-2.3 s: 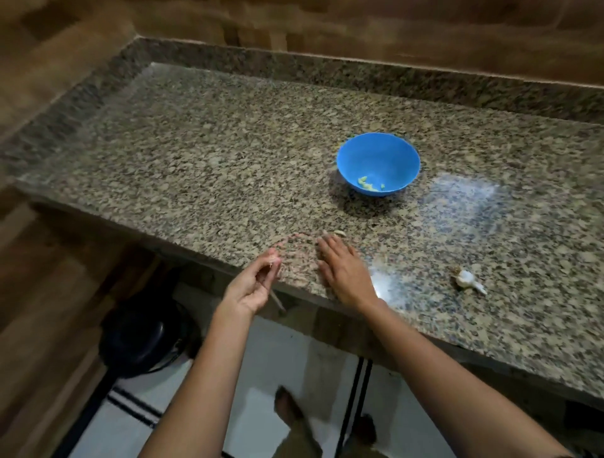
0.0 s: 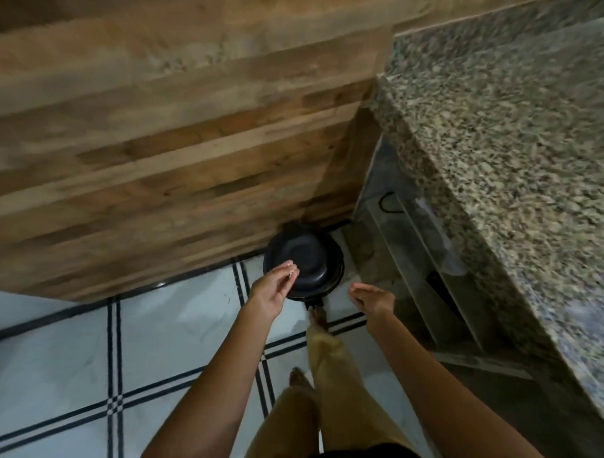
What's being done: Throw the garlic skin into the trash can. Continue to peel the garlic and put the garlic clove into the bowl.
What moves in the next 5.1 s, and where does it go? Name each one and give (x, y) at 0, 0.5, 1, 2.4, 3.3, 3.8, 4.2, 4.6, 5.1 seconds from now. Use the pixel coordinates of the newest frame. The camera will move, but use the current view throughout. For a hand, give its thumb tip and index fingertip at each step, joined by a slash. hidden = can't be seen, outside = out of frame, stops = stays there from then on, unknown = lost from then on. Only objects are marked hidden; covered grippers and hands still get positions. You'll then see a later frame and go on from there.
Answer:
left hand: (294, 270)/(296, 264) (298, 274)/(299, 269) (289, 265)/(290, 265) outside outside outside outside outside outside

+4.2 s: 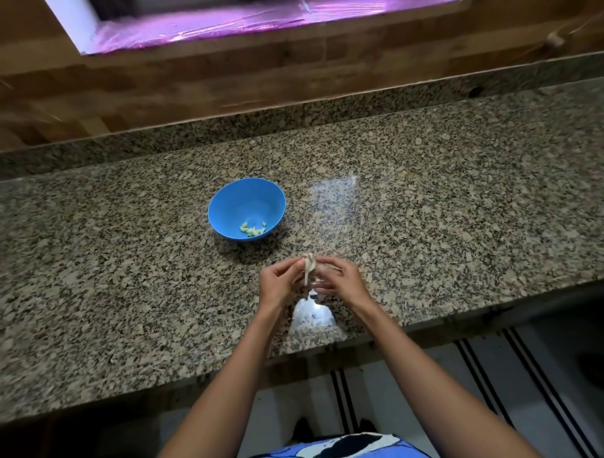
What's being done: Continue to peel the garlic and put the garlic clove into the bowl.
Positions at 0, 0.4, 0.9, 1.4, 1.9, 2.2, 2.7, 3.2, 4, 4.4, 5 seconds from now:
white garlic bulb: (310, 263) (309, 271) (315, 266) (313, 257) (308, 259) (302, 260) (289, 264) stops
left hand: (307, 266)/(305, 259) (303, 271)/(304, 266) (305, 260)/(311, 262) (316, 258)/(308, 243) (313, 268)/(308, 249) (307, 264)/(297, 250) (326, 273)/(325, 256) (320, 284)/(320, 286) (320, 289)/(317, 293) (318, 288)/(314, 292) (308, 258)/(309, 261)
right hand: (315, 268)/(313, 260) (312, 270)/(301, 268) (318, 266)/(313, 258) (319, 255)/(309, 257) (310, 266)/(307, 267) (308, 261)/(302, 266) (326, 269)/(323, 266) (335, 267)/(333, 274) (334, 273)/(328, 273) (328, 279)/(319, 274) (309, 262)/(302, 258)

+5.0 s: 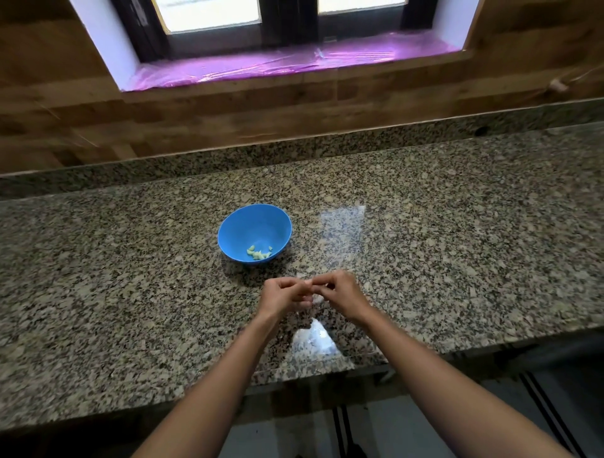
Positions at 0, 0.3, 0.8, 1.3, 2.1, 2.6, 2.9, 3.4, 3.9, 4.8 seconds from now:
white garlic bulb: (292, 288) (292, 288) (292, 288) (292, 288) (292, 288) (292, 288) (292, 288) (292, 288) (292, 288) (355, 276)
garlic clove: hidden hidden (314, 290) (314, 297) (322, 300) (327, 302) (324, 298) (321, 298) (263, 292) (260, 302)
left hand: (310, 284)/(311, 287) (306, 291)/(306, 293) (309, 288)/(309, 302) (310, 296)/(309, 299) (312, 290)/(316, 295) (325, 305)/(324, 297) (319, 308)/(319, 295) (315, 304)/(317, 298) (259, 297)/(260, 290) (361, 282)/(353, 272)
right hand: (310, 287)/(304, 284) (313, 293)/(314, 303) (317, 290)/(318, 303) (314, 300)/(311, 304) (323, 299)/(322, 301) (327, 300)/(322, 309) (327, 294)/(319, 304) (327, 302)/(324, 308) (323, 296)/(323, 299) (381, 291)/(376, 284)

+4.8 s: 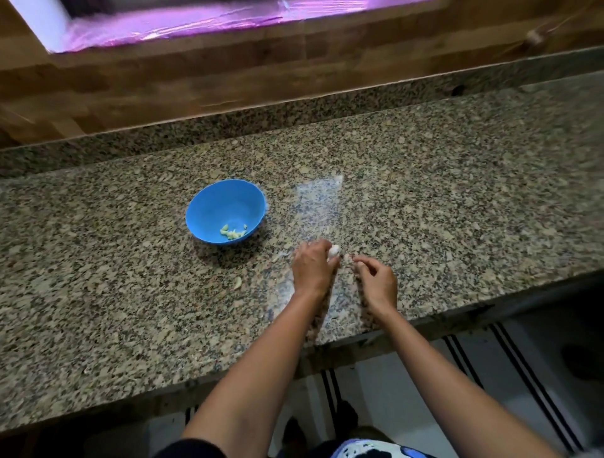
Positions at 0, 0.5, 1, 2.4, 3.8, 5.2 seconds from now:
garlic skin scraps: hidden hidden (380, 284) (326, 291) (381, 288) (329, 294)
left hand: (340, 255)/(332, 245) (315, 291)/(312, 267) (369, 288)/(364, 262) (312, 275)/(315, 254) (356, 320)/(365, 301) (250, 349)/(270, 338)
right hand: (360, 262)/(355, 255) (365, 265)/(360, 259) (389, 278)/(379, 276) (323, 290)/(324, 285) (375, 283)/(372, 277) (324, 289)/(323, 283)

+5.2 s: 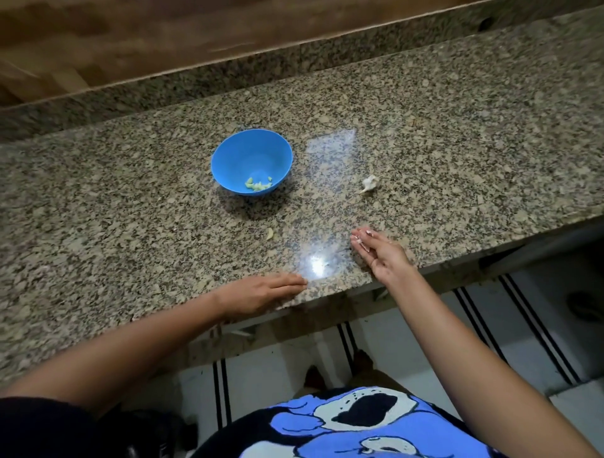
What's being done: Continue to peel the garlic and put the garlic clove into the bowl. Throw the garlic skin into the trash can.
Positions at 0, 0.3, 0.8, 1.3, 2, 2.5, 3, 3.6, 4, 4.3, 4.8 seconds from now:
garlic skin scraps: (362, 240) (343, 245) (263, 269) outside outside outside outside hidden hidden hidden hidden
left hand: (291, 292)/(306, 284) (263, 302)/(278, 294) (210, 294)/(212, 289) outside outside outside outside outside outside (12, 385)/(7, 390) (283, 232)/(275, 223)
right hand: (358, 234)/(355, 230) (337, 241)/(334, 237) (259, 273)/(253, 271) outside outside outside outside outside outside (47, 376)/(31, 375) (373, 203)/(369, 191)

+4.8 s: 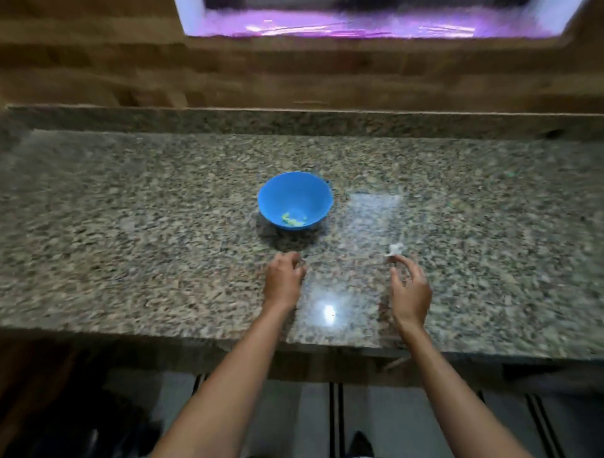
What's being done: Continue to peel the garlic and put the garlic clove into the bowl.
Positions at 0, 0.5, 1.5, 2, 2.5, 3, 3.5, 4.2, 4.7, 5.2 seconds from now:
white garlic bulb: (396, 249) (396, 249) (385, 252) (389, 265) (386, 268) (378, 261) (388, 268) (402, 277) stops
left hand: (303, 269)/(299, 259) (299, 202)/(299, 201) (384, 253)/(382, 243) (393, 265)/(390, 255) (389, 266)/(388, 256) (377, 258)/(378, 262) (348, 273)/(346, 268) (351, 284)/(354, 281) (355, 287)/(354, 288) (351, 281)/(352, 287)
right hand: (394, 269)/(394, 257) (412, 255)/(413, 246) (392, 248)/(384, 239) (392, 256)/(383, 249) (390, 258)/(382, 251) (385, 251)/(376, 245) (379, 274)/(385, 258) (373, 280)/(366, 275) (371, 281)/(366, 278) (367, 283)/(363, 277)

